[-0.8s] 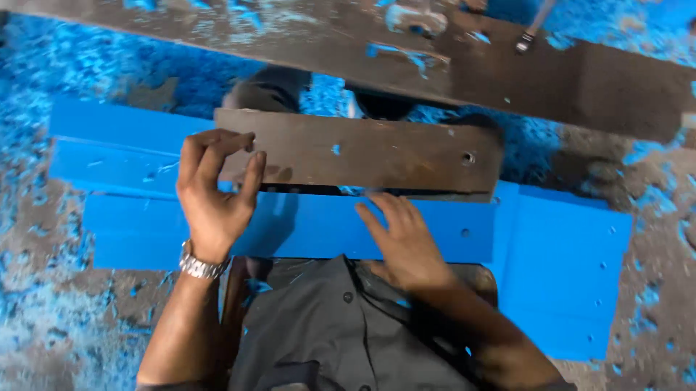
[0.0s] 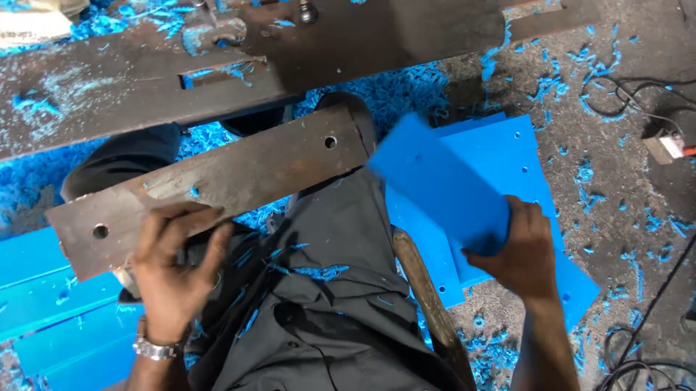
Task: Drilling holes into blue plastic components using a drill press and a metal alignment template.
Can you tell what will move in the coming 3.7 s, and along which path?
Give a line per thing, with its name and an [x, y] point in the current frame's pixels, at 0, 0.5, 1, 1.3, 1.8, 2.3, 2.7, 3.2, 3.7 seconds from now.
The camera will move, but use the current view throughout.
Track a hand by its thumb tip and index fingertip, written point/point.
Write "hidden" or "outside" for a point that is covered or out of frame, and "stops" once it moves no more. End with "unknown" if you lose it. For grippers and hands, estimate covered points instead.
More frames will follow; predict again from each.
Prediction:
blue plastic plate with drilled holes: [484, 219] [464, 202] [462, 201] [462, 201] [462, 201] hidden hidden hidden hidden
undrilled blue plastic plate: [52, 301] [52, 301] [52, 301] [52, 301] [52, 301] [52, 301] [93, 293] [83, 319] [101, 375]
left hand: [225, 230]/[215, 215] [290, 234]/[284, 217] [291, 234]/[284, 216] [291, 236]/[286, 219] [250, 253]/[241, 238] [163, 302]/[162, 302] [183, 261]/[176, 291] [164, 319]/[180, 317] [135, 373]/[165, 359]
right hand: [466, 253]/[504, 197] [446, 213]/[491, 194] [431, 207]/[476, 184] [405, 235]/[447, 193] [441, 205]/[468, 188] [225, 216]/[214, 195] [178, 240]/[173, 211] [168, 246]/[168, 221] [141, 348]/[168, 321]

